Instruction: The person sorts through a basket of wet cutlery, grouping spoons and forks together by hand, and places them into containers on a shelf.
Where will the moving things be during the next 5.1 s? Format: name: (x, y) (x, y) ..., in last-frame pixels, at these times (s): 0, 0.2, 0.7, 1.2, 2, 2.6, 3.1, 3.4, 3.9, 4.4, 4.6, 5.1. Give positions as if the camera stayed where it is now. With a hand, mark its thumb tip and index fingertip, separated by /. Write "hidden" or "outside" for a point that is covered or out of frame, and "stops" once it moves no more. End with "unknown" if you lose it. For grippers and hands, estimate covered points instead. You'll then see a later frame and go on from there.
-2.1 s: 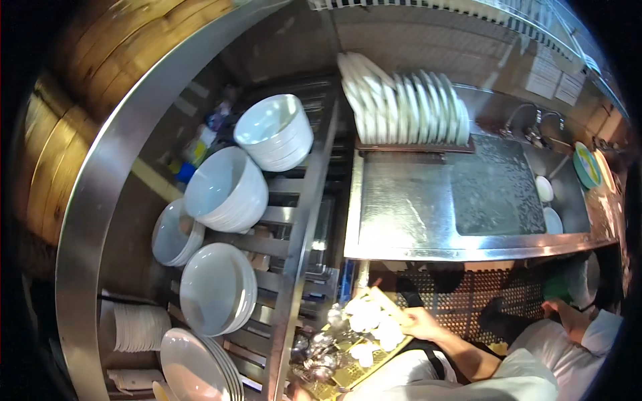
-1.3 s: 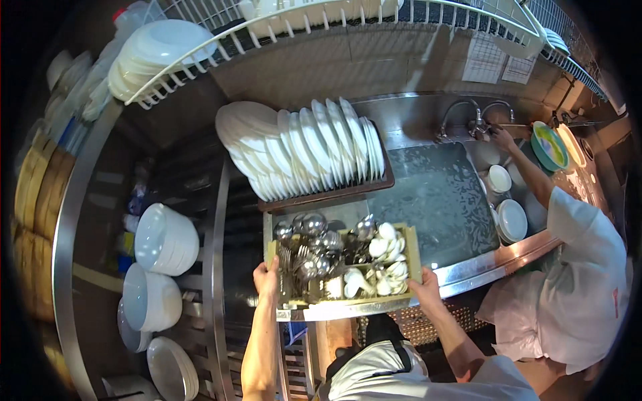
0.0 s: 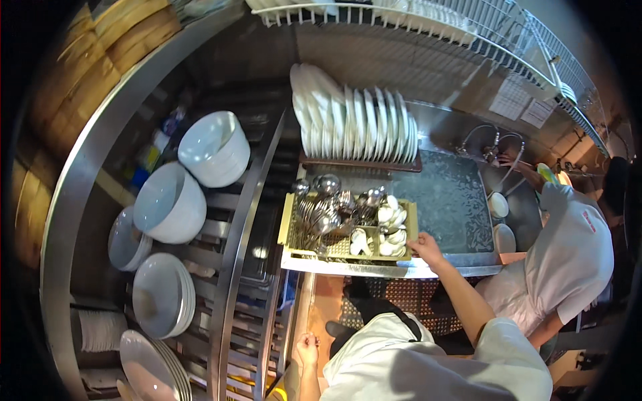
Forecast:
yellow cutlery caddy: (348, 229) (347, 231) (351, 230) (354, 228) (354, 228) (361, 229) (283, 347) (253, 366) (239, 359) (239, 339) stops
left hand: (313, 330)/(317, 335) (312, 329)/(316, 335) (285, 234)/(276, 231) (291, 237)/(280, 238) (291, 235)/(280, 237) (306, 251)/(296, 253) (270, 387)/(263, 384) (245, 396)/(240, 397) (232, 396)/(238, 398) (386, 261)/(386, 261) (393, 233)/(392, 232) (363, 243)/(359, 241)
right hand: (409, 239)/(410, 237) (406, 240)/(408, 235) (403, 247)/(400, 237) (406, 250)/(403, 242) (406, 250)/(403, 241) (436, 233)/(431, 221) (335, 311)/(326, 305) (260, 322)/(259, 318) (301, 327)/(294, 318) (457, 238)/(460, 235) (450, 244)/(454, 241) (451, 256)/(454, 253)

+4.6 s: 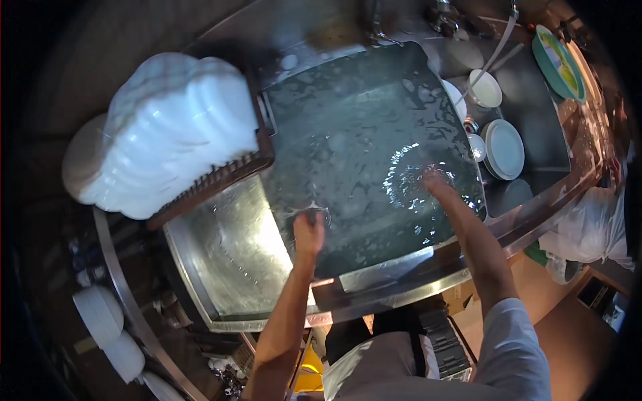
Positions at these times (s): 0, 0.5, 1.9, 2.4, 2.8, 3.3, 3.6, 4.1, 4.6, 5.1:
white perforated cutlery basket: hidden hidden (344, 232) (261, 253) (238, 266) (239, 260) stops
bunch of small steel ladles: hidden hidden hidden hidden hidden (245, 294) (234, 302) (198, 283) (191, 277) (182, 286)
left hand: (314, 217)/(313, 213) (300, 214)/(296, 211) (251, 254)/(253, 254) (190, 271)/(188, 266) (249, 306)/(247, 305) (269, 291)/(259, 287) (221, 288)/(229, 281) (193, 273)/(194, 275) (175, 267)/(178, 253) (172, 275)/(173, 263)
right hand: (416, 178)/(422, 168) (426, 182)/(431, 173) (453, 204)/(443, 191) (348, 221)/(344, 206) (397, 175)/(395, 173) (283, 273)/(275, 274) (251, 311)/(225, 289) (206, 233)/(201, 228) (209, 227)/(203, 223) (253, 207)/(246, 203)

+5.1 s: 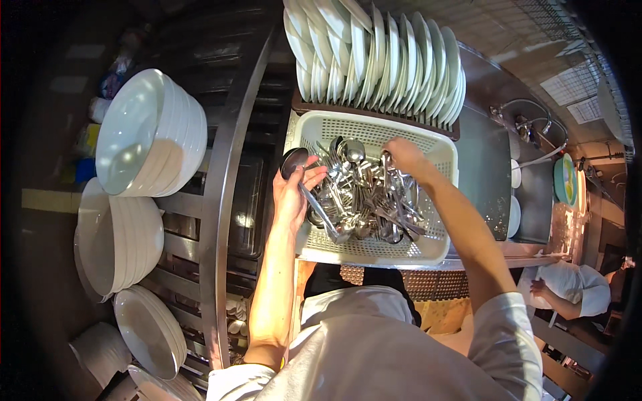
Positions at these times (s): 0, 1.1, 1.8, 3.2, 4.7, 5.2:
bunch of small steel ladles: (303, 180) (271, 186) (339, 186) (320, 188) (244, 396) (239, 376)
left hand: (304, 162)/(307, 153) (268, 176)/(262, 152) (363, 194)/(349, 158) (323, 165)/(315, 147) (241, 383)/(233, 391) (228, 346)/(213, 345)
right hand: (398, 158)/(390, 152) (318, 225)/(324, 221) (351, 182)/(341, 184) (353, 154)/(349, 132) (423, 240)/(420, 234) (417, 253)/(414, 248)

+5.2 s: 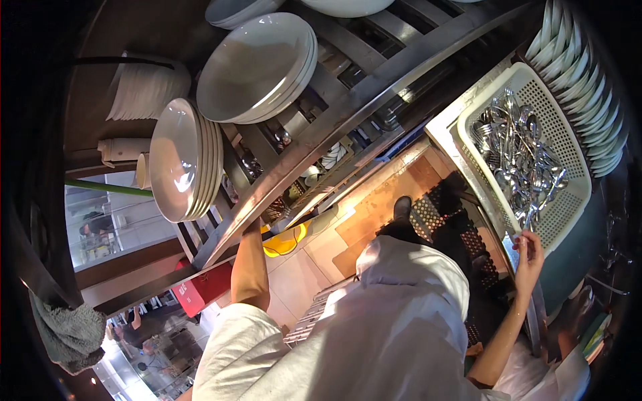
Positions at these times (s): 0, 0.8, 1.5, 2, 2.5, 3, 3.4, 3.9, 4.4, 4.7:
bunch of small steel ladles: (252, 223) (270, 197) hidden hidden hidden hidden hidden hidden hidden hidden
left hand: (270, 188)/(256, 177) (282, 198)/(265, 182) (257, 210)/(244, 202) (228, 215)/(226, 214) (226, 209)/(225, 208) (227, 200)/(227, 199) (234, 189)/(234, 188) (255, 171)/(253, 169) (286, 170)/(276, 166) (303, 175)/(298, 173)
right hand: (526, 235)/(524, 231) (560, 273)/(556, 272) (535, 268)/(535, 268) (538, 269)/(537, 271) (539, 270)/(539, 271) (539, 270)/(540, 272) (540, 271)/(542, 273) (540, 271)/(539, 273) (538, 276)/(535, 281) (545, 269)/(542, 268)

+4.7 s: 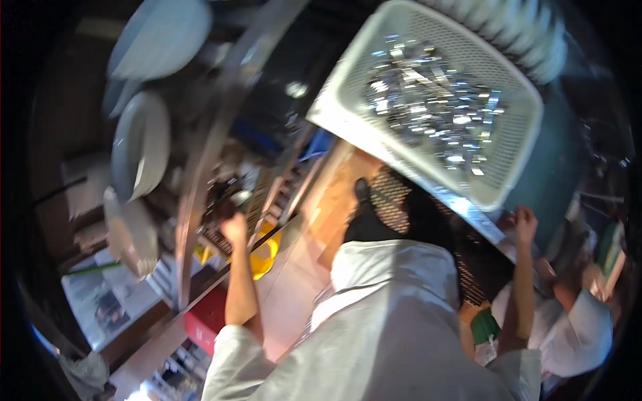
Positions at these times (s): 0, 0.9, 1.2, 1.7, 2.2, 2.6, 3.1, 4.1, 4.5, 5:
bunch of steel spoons: hidden hidden (395, 74) (415, 51) (433, 32) (476, 91) (449, 46) (496, 78) (457, 87) (437, 86)
left hand: (237, 201)/(234, 200) (419, 138)/(426, 129) (400, 79)/(399, 71) (459, 81)/(454, 58) (435, 35)/(430, 19) (488, 101)/(488, 91) (464, 27)/(470, 42) (507, 65)/(514, 74) (484, 79)/(480, 93) (454, 59)/(456, 78)
right hand: (524, 207)/(521, 207) (457, 141)/(459, 132) (455, 140)/(462, 140) (456, 135)/(459, 132) (493, 116)/(500, 106) (494, 91)/(491, 85) (504, 123)/(501, 119) (507, 75)/(507, 70) (487, 107)/(496, 104) (481, 102)/(487, 108)

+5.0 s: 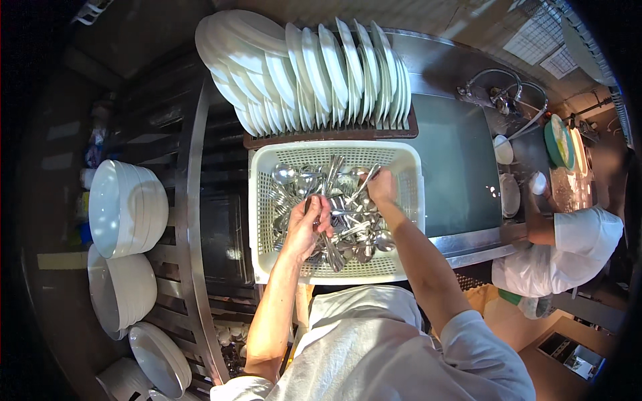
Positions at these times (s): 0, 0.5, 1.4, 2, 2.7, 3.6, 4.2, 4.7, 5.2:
bunch of steel spoons: (320, 227) (314, 219) (319, 208) (298, 213) (307, 221) (317, 218) (340, 215) (335, 220) (377, 233)
left hand: (319, 194)/(330, 204) (307, 188)/(318, 196) (318, 188)/(317, 191) (289, 185)/(292, 182) (295, 189)/(300, 190) (326, 188)/(325, 187) (353, 191)/(347, 184) (349, 204)/(344, 198) (374, 231)/(387, 221)
right hand: (369, 172)/(377, 172) (374, 164)/(385, 163) (342, 204)/(346, 202) (392, 239)/(393, 234) (383, 252)/(387, 244) (391, 242)/(389, 227) (366, 202)/(375, 191) (389, 239)/(394, 229) (386, 226)/(384, 231)

